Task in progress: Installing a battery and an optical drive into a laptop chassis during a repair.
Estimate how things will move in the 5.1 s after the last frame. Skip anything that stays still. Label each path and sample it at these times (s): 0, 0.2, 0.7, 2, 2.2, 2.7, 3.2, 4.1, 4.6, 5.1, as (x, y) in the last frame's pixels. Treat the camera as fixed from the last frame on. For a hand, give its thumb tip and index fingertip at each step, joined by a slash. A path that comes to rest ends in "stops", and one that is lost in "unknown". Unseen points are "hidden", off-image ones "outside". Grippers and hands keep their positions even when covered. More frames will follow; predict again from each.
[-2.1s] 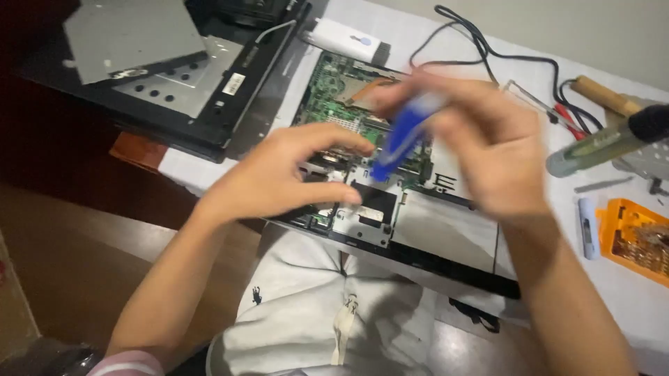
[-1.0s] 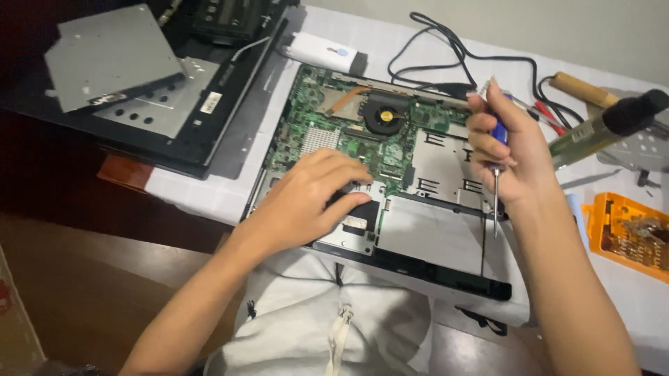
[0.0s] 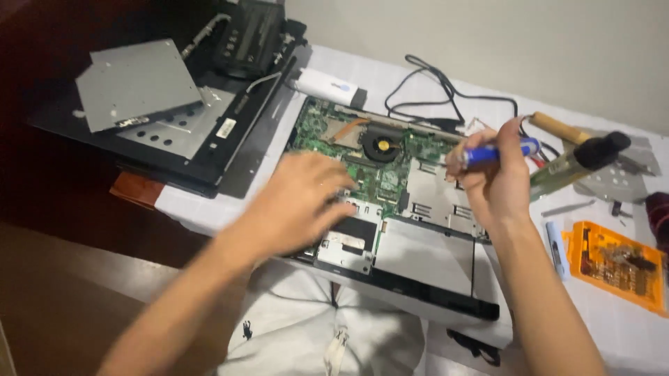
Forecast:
blue-handled screwdriver: (468, 157) (461, 166) (462, 134) (454, 138) (473, 144) (562, 261) (596, 243) (558, 236) (553, 237) (552, 235)
black laptop battery: (251, 38) (251, 38) (258, 32) outside (308, 63) (505, 230) (518, 252) (471, 260) (471, 263) (456, 260)
left hand: (360, 210)/(355, 188) (307, 112)/(279, 72) (286, 47)/(236, 3) (274, 21)/outside (340, 95)/(292, 14) (461, 190)/(460, 161) (464, 254)/(468, 207) (346, 200)/(350, 184) (351, 207)/(354, 190) (349, 211)/(356, 196)
right hand: (525, 120)/(469, 142) (504, 120)/(456, 154) (492, 126)/(458, 119) (497, 125)/(450, 126) (477, 144)/(458, 135) (515, 274)/(548, 236) (545, 281)/(583, 246) (525, 234)/(534, 229) (513, 238)/(524, 227) (488, 239)/(498, 228)

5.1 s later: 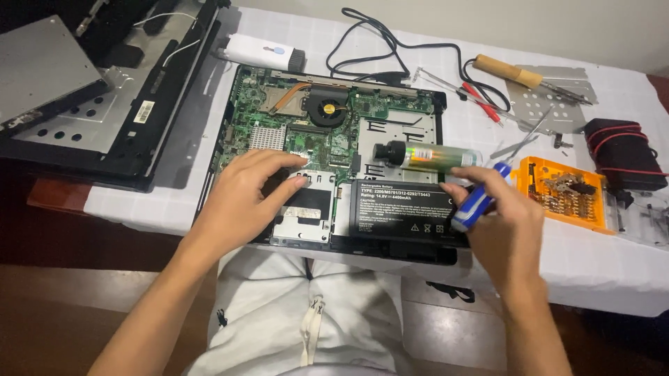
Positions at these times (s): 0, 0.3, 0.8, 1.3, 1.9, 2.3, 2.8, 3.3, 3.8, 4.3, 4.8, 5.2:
blue-handled screwdriver: (499, 173) (456, 125) (554, 119) (589, 160) (492, 201) (491, 196) (471, 207) (451, 202) (441, 202) (435, 182) (416, 182) (405, 178)
black laptop battery: (412, 213) (412, 213) (412, 213) (412, 213) (409, 212) (412, 214) (403, 213) (392, 212) stops
green spray bottle with black cap: (426, 157) (423, 138) (514, 119) (506, 122) stops
left hand: (298, 182)/(304, 165) (302, 181)/(306, 164) (308, 187)/(312, 166) (307, 186)/(312, 169) (308, 187)/(312, 170) (307, 188)/(312, 170) (308, 189)/(311, 171) (311, 192)/(313, 172) (312, 196)/(314, 175) (305, 204)/(315, 172) (276, 189)/(285, 169) (274, 180)/(277, 160)
right hand: (442, 188)/(449, 175) (424, 169)/(424, 132) (486, 133)/(529, 105) (522, 147)/(577, 131) (439, 235)/(465, 221) (449, 225)/(472, 225) (432, 238)/(452, 239) (411, 229)/(429, 228) (390, 216)/(417, 230) (401, 209)/(408, 198) (393, 209)/(391, 196) (383, 203)/(378, 194)

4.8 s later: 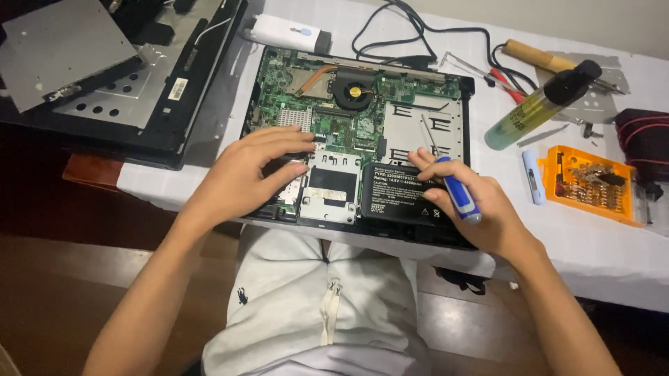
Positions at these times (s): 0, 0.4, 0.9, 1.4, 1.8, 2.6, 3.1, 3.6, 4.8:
left hand: (305, 168)/(313, 149) (302, 159)/(306, 140) (260, 140)/(280, 121) (264, 151)/(288, 129) (285, 148)/(287, 132) (306, 140)/(296, 122) (307, 142)/(296, 125) (305, 136)/(299, 133) (298, 125)/(297, 122)
right hand: (420, 192)/(419, 179) (411, 185)/(405, 176) (413, 181)/(407, 171) (414, 182)/(407, 169) (413, 183)/(408, 169) (415, 183)/(410, 169) stops

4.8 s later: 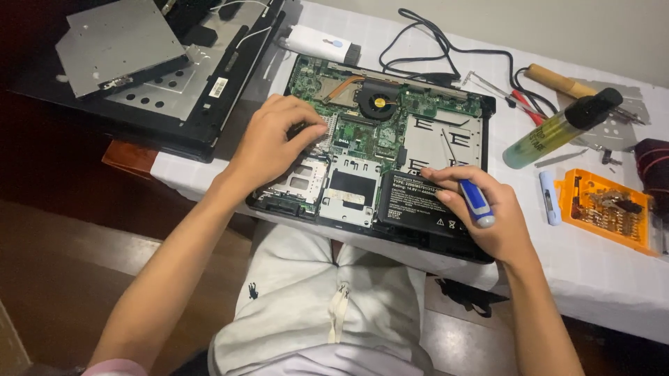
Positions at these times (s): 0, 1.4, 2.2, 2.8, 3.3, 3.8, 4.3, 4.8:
left hand: (325, 129)/(323, 126) (307, 143)/(315, 138) (304, 142)/(317, 144) (302, 141)/(320, 139) (303, 137)/(320, 130) (299, 144)/(321, 139) (298, 141)/(318, 144) (298, 140)/(322, 125)

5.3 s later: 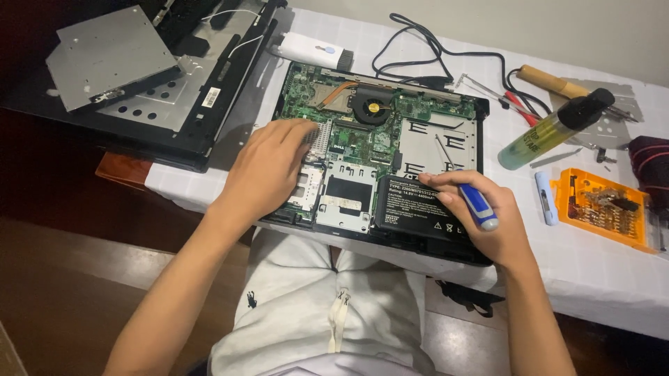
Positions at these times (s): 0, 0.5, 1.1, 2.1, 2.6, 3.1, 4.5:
blue-handled screwdriver: (460, 180) (460, 180) (459, 180) (459, 181) (459, 180) (459, 179) (440, 112)
left hand: (304, 147)/(314, 129) (292, 153)/(319, 145) (290, 150)/(317, 138) (291, 151)/(319, 146) (299, 148)/(318, 134) (309, 148)/(313, 134) (315, 150)/(317, 135)
right hand: (434, 193)/(427, 181) (434, 194)/(427, 180) (435, 194)/(429, 182) (435, 194)/(427, 181) (436, 193)/(428, 179) (439, 192)/(428, 179) (469, 96)/(430, 104)

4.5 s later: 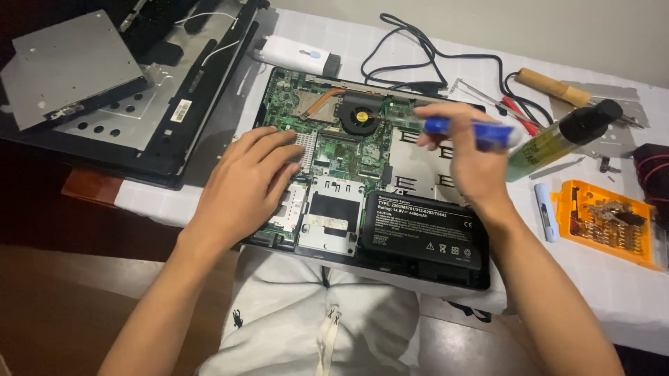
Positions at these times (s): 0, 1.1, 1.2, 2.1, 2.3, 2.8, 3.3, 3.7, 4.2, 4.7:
blue-handled screwdriver: (431, 125) (440, 141) (441, 141) (438, 139) (439, 140) (445, 136) (442, 137) (457, 102) outside (633, 114)
green spray bottle with black cap: (559, 141) (559, 141) (559, 141) (559, 141) (559, 141) (559, 141) (559, 141) (559, 141) (559, 141) (570, 124)
gray metal optical drive: (71, 69) (71, 69) (71, 69) (71, 69) (71, 69) (71, 69) (71, 69) (71, 69) (104, 62) (147, 47)
left hand: (296, 167)/(299, 150) (297, 165)/(298, 151) (297, 166)/(298, 151) (295, 165)/(297, 152) (300, 168)/(300, 156) (299, 168)/(297, 153) (259, 153)/(258, 136) (162, 102)/(106, 53) (145, 67)/(115, 61) outside
right hand: (463, 110)/(420, 116) (451, 100)/(429, 137) (447, 100)/(427, 138) (446, 98)/(425, 137) (449, 101)/(428, 137) (458, 98)/(438, 127) (457, 98)/(439, 130) (462, 90)/(453, 83) outside (547, 114)/(600, 99)

